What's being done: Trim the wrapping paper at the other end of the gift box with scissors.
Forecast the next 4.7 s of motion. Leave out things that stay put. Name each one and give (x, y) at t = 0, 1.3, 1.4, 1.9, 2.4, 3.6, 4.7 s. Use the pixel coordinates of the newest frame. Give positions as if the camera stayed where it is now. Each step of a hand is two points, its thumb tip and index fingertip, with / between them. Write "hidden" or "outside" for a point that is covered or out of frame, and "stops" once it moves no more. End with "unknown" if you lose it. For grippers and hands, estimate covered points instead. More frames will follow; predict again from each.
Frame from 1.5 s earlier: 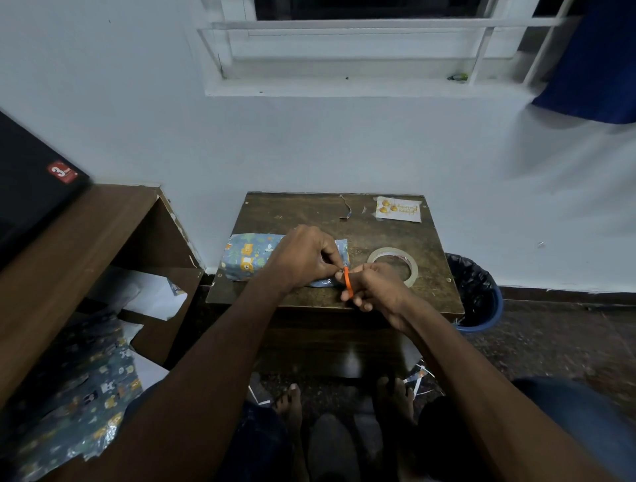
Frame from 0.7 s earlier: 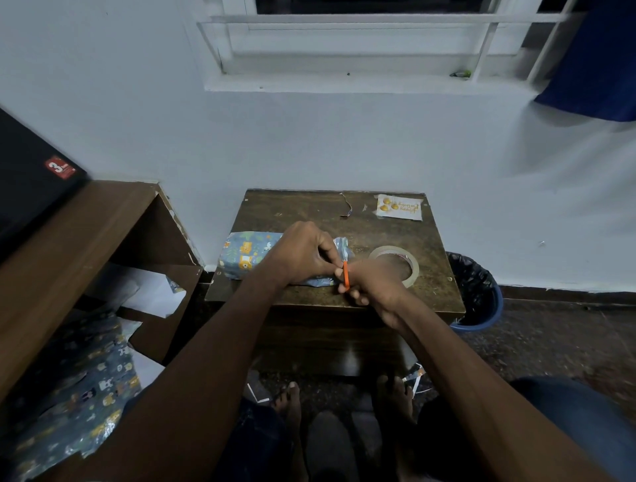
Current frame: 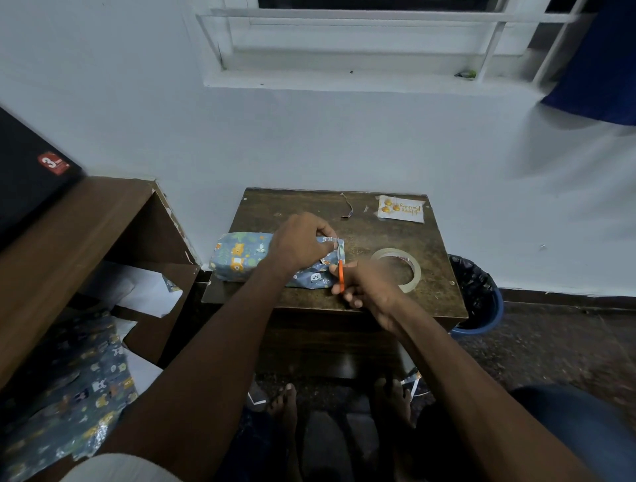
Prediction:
gift box in blue patterned wrapping paper: (274, 258) (274, 249) (276, 252) (278, 260) (280, 270) (284, 269) (285, 254)
orange-handled scissors: (341, 269) (343, 252) (345, 253) (351, 266) (356, 285) (357, 280) (352, 279)
left hand: (335, 243)/(335, 242) (327, 219)/(330, 220) (329, 222)/(329, 224) (341, 250)/(340, 242) (335, 267)/(342, 262) (347, 275)/(348, 270) (341, 266)/(339, 241)
right hand: (330, 268)/(335, 275) (333, 249)/(340, 259) (334, 252)/(340, 261) (340, 264)/(344, 273) (342, 282)/(352, 289) (346, 276)/(345, 285) (340, 272)/(342, 283)

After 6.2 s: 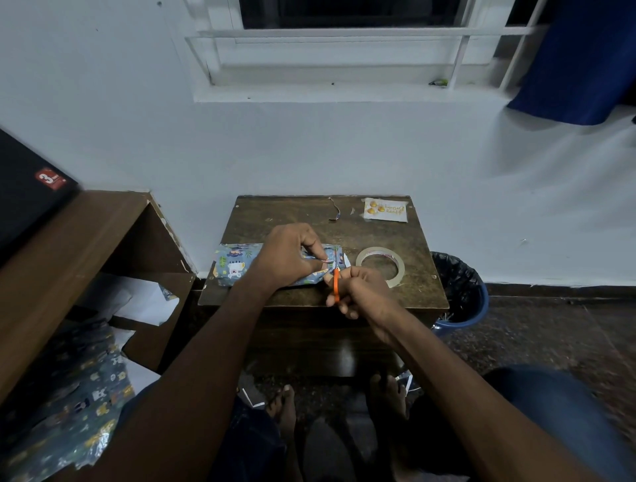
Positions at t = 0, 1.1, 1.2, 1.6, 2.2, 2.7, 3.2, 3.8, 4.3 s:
orange-handled scissors: (336, 276) (337, 274) (338, 273) (339, 273) (337, 274) (336, 263) (337, 266) (335, 259) (334, 253)
left hand: (322, 266)/(323, 259) (323, 269)/(323, 263) (326, 271)/(324, 264) (325, 273)/(324, 266) (326, 288)/(317, 229) (322, 283)/(323, 222) (326, 240)/(328, 239) (326, 237)/(328, 233) (320, 232)/(321, 232)
right hand: (326, 280)/(331, 285) (325, 269)/(333, 280) (327, 267)/(332, 278) (331, 269)/(331, 280) (327, 272)/(330, 283) (327, 264)/(331, 271) (327, 266)/(327, 274) (327, 258)/(329, 272) (325, 253)/(326, 266)

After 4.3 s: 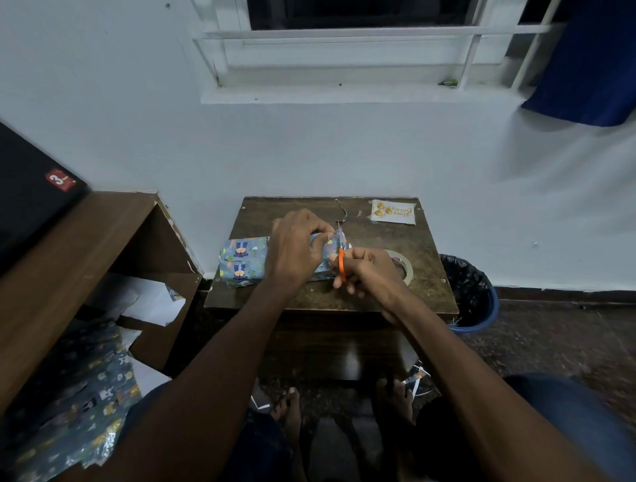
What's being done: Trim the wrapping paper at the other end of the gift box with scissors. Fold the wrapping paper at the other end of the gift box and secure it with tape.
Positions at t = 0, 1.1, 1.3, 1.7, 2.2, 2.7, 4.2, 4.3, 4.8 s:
gift box in blue patterned wrapping paper: (278, 258) (283, 257) (283, 256) (276, 253) (274, 252) (274, 252) (279, 253) (278, 253) (330, 244)
orange-handled scissors: (341, 256) (350, 262) (351, 260) (367, 251) (384, 231) (392, 229) (374, 227) (373, 230) (380, 227)
thin strip of wrapping paper: hidden hidden hidden hidden (358, 268) (361, 264) (332, 215) stops
left hand: (327, 234)/(328, 235) (332, 245)/(333, 243) (330, 244)/(331, 242) (316, 231)/(323, 232) (352, 268)/(372, 248) (354, 254)/(359, 250) (336, 260)/(321, 223) (328, 283)/(319, 225) (347, 259)/(349, 197)
right hand: (332, 256)/(333, 269) (349, 270)/(341, 276) (345, 267)/(340, 274) (356, 252)/(352, 255) (379, 246)/(381, 249) (392, 246)/(390, 244) (390, 227)/(387, 226) (391, 228)/(388, 229) (359, 218)/(335, 227)

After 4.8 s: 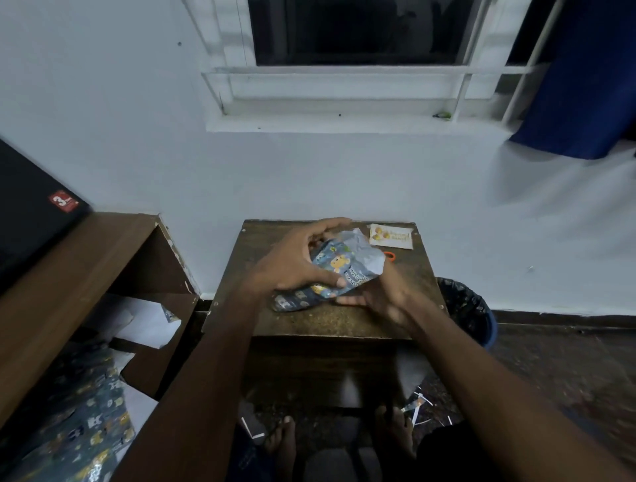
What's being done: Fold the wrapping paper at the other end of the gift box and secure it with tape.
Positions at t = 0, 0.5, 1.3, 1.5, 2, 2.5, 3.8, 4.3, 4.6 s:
gift box in blue patterned wrapping paper: (330, 270) (290, 248) (289, 265) (290, 268) (296, 259) (296, 260) (325, 240) (306, 263) (307, 264)
left hand: (346, 286)/(348, 225) (238, 205)/(275, 210) (239, 237)/(282, 248) (244, 232)/(285, 247) (251, 220)/(291, 230) (290, 219)/(321, 227) (334, 236)/(320, 213) (287, 238)/(307, 249) (292, 242)/(308, 251)
right hand: (358, 244)/(334, 253) (321, 276)/(317, 274) (320, 285)/(317, 260) (312, 290)/(315, 269) (338, 277)/(327, 270) (313, 283)/(325, 273) (328, 261)/(351, 223) (319, 292)/(309, 244) (322, 274)/(315, 245)

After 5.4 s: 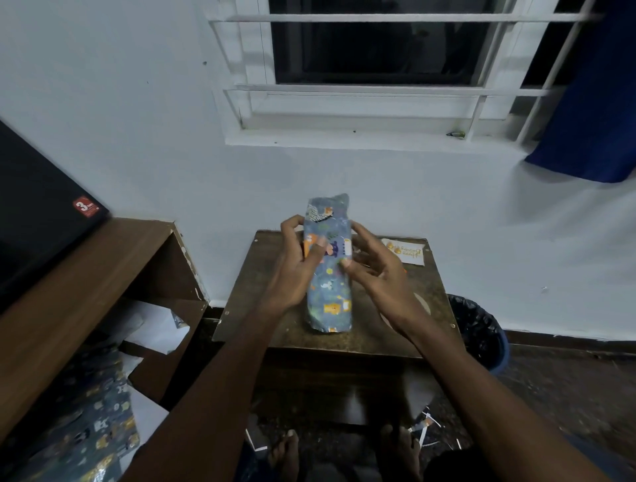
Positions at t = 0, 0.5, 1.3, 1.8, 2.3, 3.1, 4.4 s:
gift box in blue patterned wrapping paper: (329, 266) (341, 252) (342, 255) (355, 248) (347, 264) (349, 265) (352, 272)
left hand: (324, 238)/(308, 223) (334, 258)/(325, 229) (351, 266)/(330, 222) (358, 275)/(339, 227) (362, 274)/(323, 212) (368, 286)/(336, 217) (362, 280)/(344, 248)
right hand: (344, 260)/(352, 224) (354, 267)/(363, 240) (354, 268)/(366, 235) (349, 263)/(360, 239) (348, 265)/(363, 240) (369, 250)/(368, 248) (363, 258)/(352, 240)

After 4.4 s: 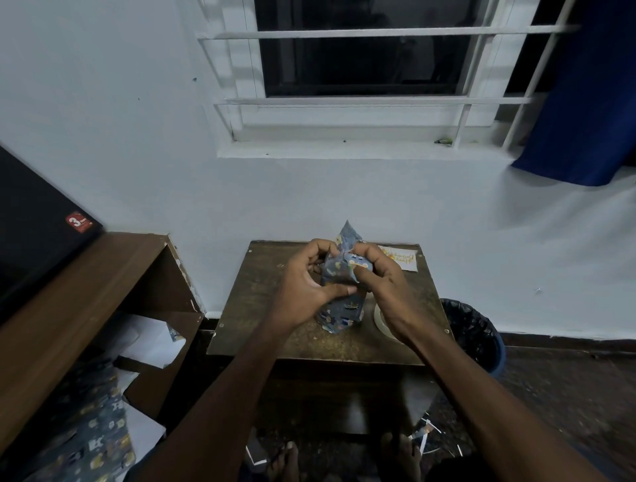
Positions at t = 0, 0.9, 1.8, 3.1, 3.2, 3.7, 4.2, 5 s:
gift box in blue patterned wrapping paper: (344, 281) (342, 285) (336, 287) (324, 291) (322, 292) (316, 290) (318, 287) (333, 281)
left hand: (355, 289)/(336, 258) (344, 270)/(350, 266) (342, 258)/(343, 246) (327, 242)/(331, 238) (325, 245)/(335, 239) (304, 234)/(326, 220) (314, 246)/(319, 237) (331, 268)/(324, 250)
right hand: (354, 267)/(343, 250) (355, 272)/(356, 248) (340, 280)/(347, 273) (317, 291)/(324, 277) (315, 293)/(323, 278) (309, 292)/(314, 275) (314, 291)/(319, 274) (341, 262)/(343, 265)

